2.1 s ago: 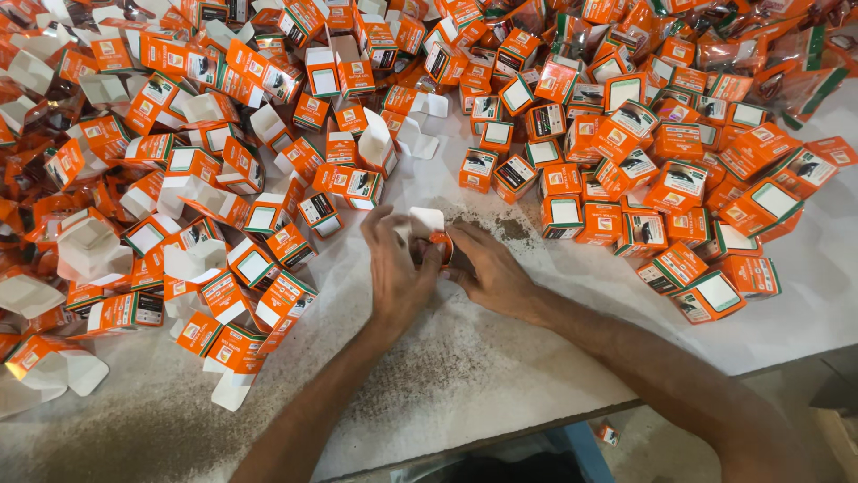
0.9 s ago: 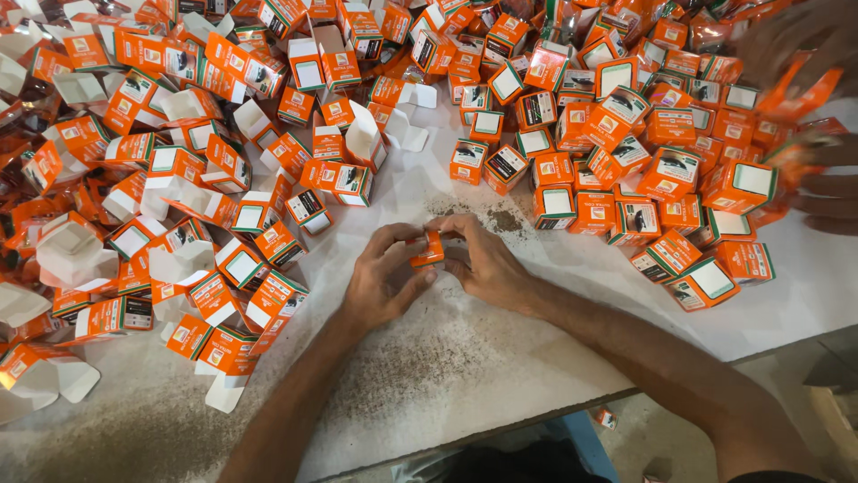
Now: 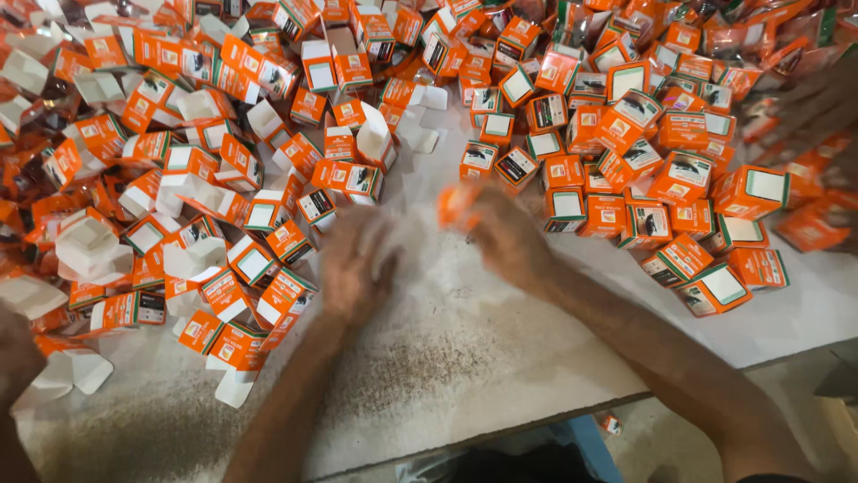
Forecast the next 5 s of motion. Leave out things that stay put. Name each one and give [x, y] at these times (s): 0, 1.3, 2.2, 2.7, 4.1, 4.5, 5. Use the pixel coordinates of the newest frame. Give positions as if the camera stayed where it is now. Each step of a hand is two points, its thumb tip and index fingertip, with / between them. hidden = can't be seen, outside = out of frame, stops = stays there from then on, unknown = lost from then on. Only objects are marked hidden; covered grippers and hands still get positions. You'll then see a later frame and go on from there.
bunch of closed orange cartons: [630, 174] [629, 174] [674, 115] [674, 115] [674, 115] [674, 115] [652, 109]
bunch of open orange cartons: [287, 231] [287, 231] [287, 231] hidden [306, 185] [288, 46] hidden
left hand: [395, 251]/[388, 219] [562, 211]/[522, 105] [481, 177]/[477, 147] outside [324, 233]/[290, 197] [269, 64]/[222, 35] [365, 128]/[357, 96]
right hand: [468, 220]/[461, 196] [620, 261]/[674, 209] [569, 221]/[583, 178] [459, 117]/[461, 75] [356, 185]/[363, 139] outside [617, 77]/[640, 41]

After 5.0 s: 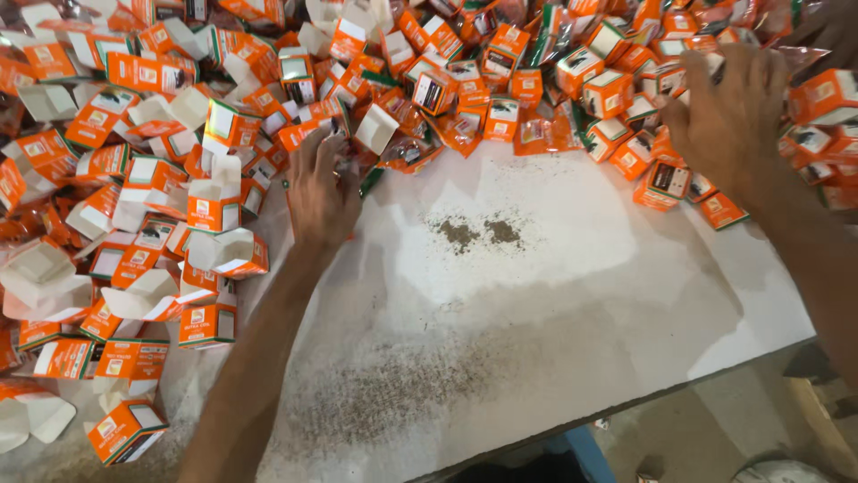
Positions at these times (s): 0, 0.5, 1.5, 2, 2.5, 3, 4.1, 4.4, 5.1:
bunch of closed orange cartons: [677, 134] [698, 152] [698, 152] hidden hidden hidden hidden hidden hidden
small orange carton: hidden [504, 175] [448, 257] [442, 267] [439, 269] [444, 275] [585, 173] [666, 166] hidden
orange and green plastic packet: hidden hidden [447, 271] [448, 265] [433, 262] hidden hidden hidden hidden
small orange carton: hidden [319, 137] [319, 137] [319, 137] [319, 137] [319, 137] [319, 137] [432, 185] [456, 254]
orange and green plastic packet: hidden [349, 183] [349, 183] [349, 183] [349, 183] [349, 183] [349, 183] [360, 193] [384, 215]
left hand: [354, 172]/[342, 136] [492, 196]/[483, 180] [442, 290]/[445, 275] [446, 276]/[442, 254] [439, 266]/[438, 256] [438, 269]/[439, 251] [319, 175]/[287, 144] [397, 193]/[399, 194] [381, 233]/[392, 202]
right hand: [659, 108]/[689, 67] [492, 238]/[522, 165] [454, 293]/[450, 253] [450, 302]/[451, 247] [449, 304]/[446, 260] [450, 302]/[458, 269] [528, 222]/[550, 183] [465, 272]/[484, 216] [459, 284]/[460, 236]

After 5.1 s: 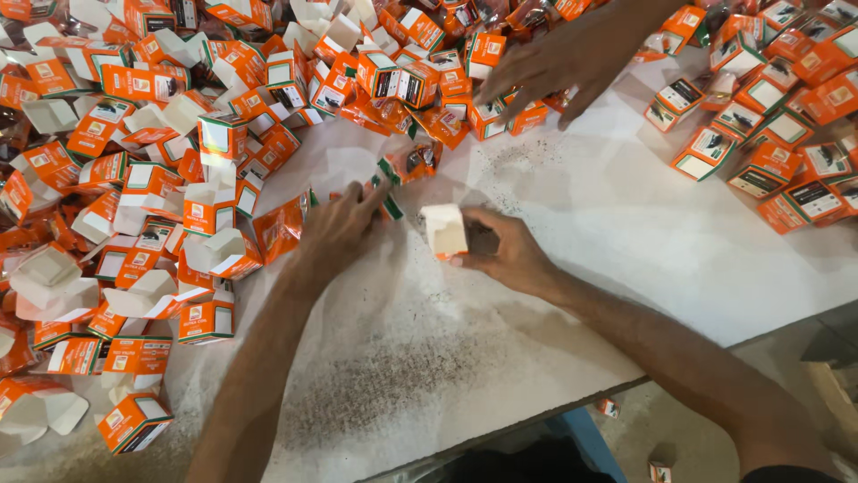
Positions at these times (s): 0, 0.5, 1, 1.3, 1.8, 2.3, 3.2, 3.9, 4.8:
small orange carton: [446, 233] [440, 239] [436, 246] [438, 252] [444, 258] [445, 259] [624, 150] stops
orange and green plastic packet: [375, 199] [450, 245] [440, 251] hidden hidden hidden hidden hidden hidden
small orange carton: [224, 254] [224, 254] [224, 254] [224, 254] [224, 254] [224, 254] [439, 276] [439, 258] [429, 255]
orange and green plastic packet: [282, 225] [282, 225] [282, 225] [282, 225] [282, 225] [282, 225] [282, 225] [405, 278] [426, 262]
left hand: [373, 216]/[382, 184] [438, 275]/[445, 241] [438, 250]/[405, 219] [437, 248]/[441, 234] [440, 265]/[442, 249] [451, 284]/[449, 265] [406, 280]/[404, 259] [426, 292]/[412, 283] [434, 258]/[408, 224]
right hand: [450, 262]/[450, 215] [452, 275]/[448, 231] [451, 283]/[452, 223] [453, 286]/[444, 246] [450, 283]/[466, 250] [457, 281]/[454, 256] [444, 293]/[433, 240] [450, 289]/[446, 244] [447, 292]/[441, 236]

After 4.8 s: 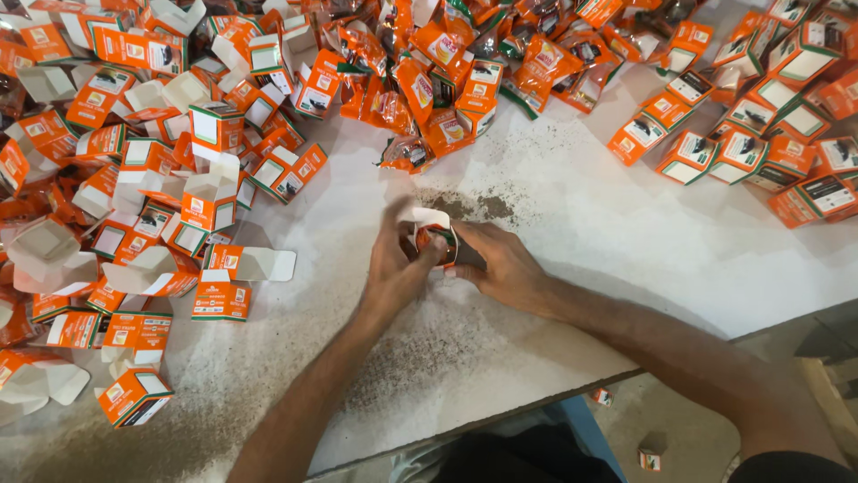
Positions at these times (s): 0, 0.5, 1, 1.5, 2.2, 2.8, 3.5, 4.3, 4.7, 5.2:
small orange carton: [433, 239] [436, 243] [442, 250] [441, 249] [587, 130] stops
small orange carton: [288, 172] [288, 172] [288, 172] [288, 172] [284, 184] [467, 217] [429, 234] [429, 245] [423, 247] [431, 248]
orange and green plastic packet: [405, 153] [405, 153] [405, 153] [405, 153] [405, 153] [412, 162] [441, 262] [429, 247] hidden hidden
left hand: [439, 242]/[413, 207] [411, 244]/[436, 230] [447, 276]/[441, 246] [438, 282]/[441, 256] [311, 215]/[280, 181] [428, 197]/[431, 148] [441, 267]/[432, 259] [433, 249]/[427, 241] [432, 247]/[423, 239] [433, 240]/[432, 231]
right hand: [450, 276]/[446, 220] [456, 269]/[441, 232] [454, 266]/[467, 233] [452, 270]/[446, 242] [477, 230]/[487, 186] [466, 245]/[467, 201] [447, 272]/[445, 231] [440, 278]/[443, 227] [449, 272]/[436, 231] [452, 270]/[436, 239]

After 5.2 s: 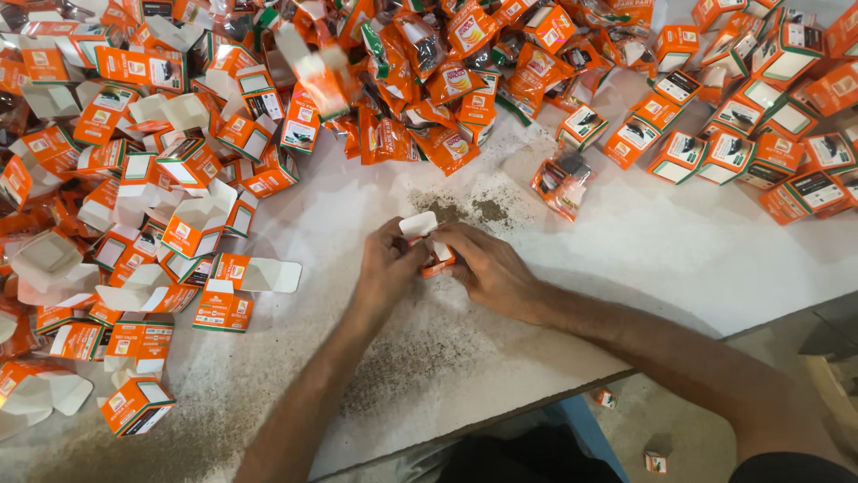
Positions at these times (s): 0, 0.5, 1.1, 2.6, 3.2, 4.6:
small orange carton: [428, 246] [434, 253] [443, 255] hidden hidden hidden
small orange carton: hidden [324, 203] [324, 203] [501, 198] [435, 248] [436, 258]
orange and green plastic packet: [560, 184] [560, 184] [560, 184] [446, 220] [441, 251] hidden
left hand: [432, 242]/[430, 233] [434, 266]/[431, 249] [437, 288]/[441, 267] [434, 233]/[433, 213] [450, 274]/[439, 248] [438, 269]/[439, 240]
right hand: [451, 272]/[434, 240] [444, 274]/[455, 233] [436, 290]/[434, 220] [492, 232]/[501, 186] [447, 287]/[444, 241] [451, 275]/[458, 242]

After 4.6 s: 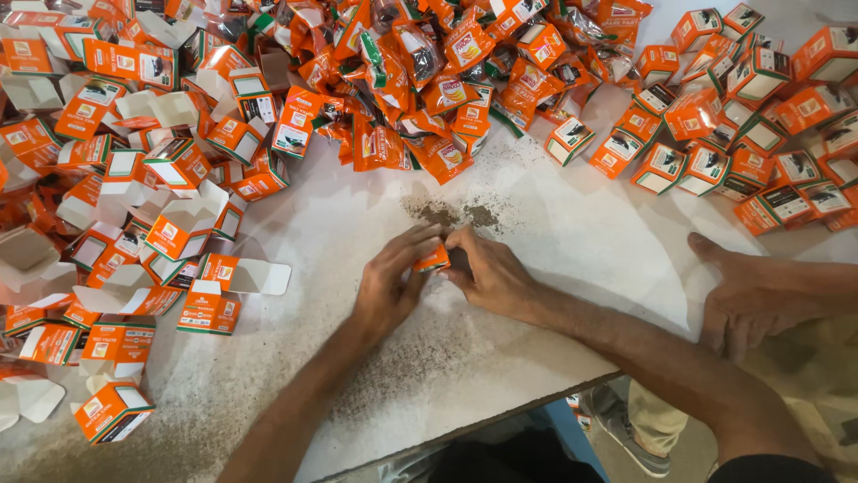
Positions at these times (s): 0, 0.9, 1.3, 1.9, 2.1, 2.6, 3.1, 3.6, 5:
small orange carton: [432, 256] [432, 259] [497, 225] [590, 175] stops
small orange carton: [236, 274] [236, 274] [236, 272] [482, 206] [475, 209] [429, 246] [423, 245] [423, 245] [438, 258]
orange and green plastic packet: [442, 157] [442, 157] [442, 157] [449, 161] [449, 186] [401, 265] [422, 248] hidden hidden
left hand: [432, 267]/[434, 239] [415, 302]/[437, 270] [236, 281]/[239, 242] [433, 182]/[456, 143] [421, 209]/[445, 170] [399, 279]/[396, 267] [431, 267]/[431, 248] [421, 237]/[418, 236] [421, 288]/[428, 275]
right hand: [444, 274]/[451, 242] [434, 276]/[428, 235] [517, 215]/[532, 161] [480, 226]/[492, 191] [475, 234]/[483, 195] [441, 270]/[440, 230] [441, 279]/[438, 229] [441, 278]/[438, 228] [441, 280]/[445, 232]

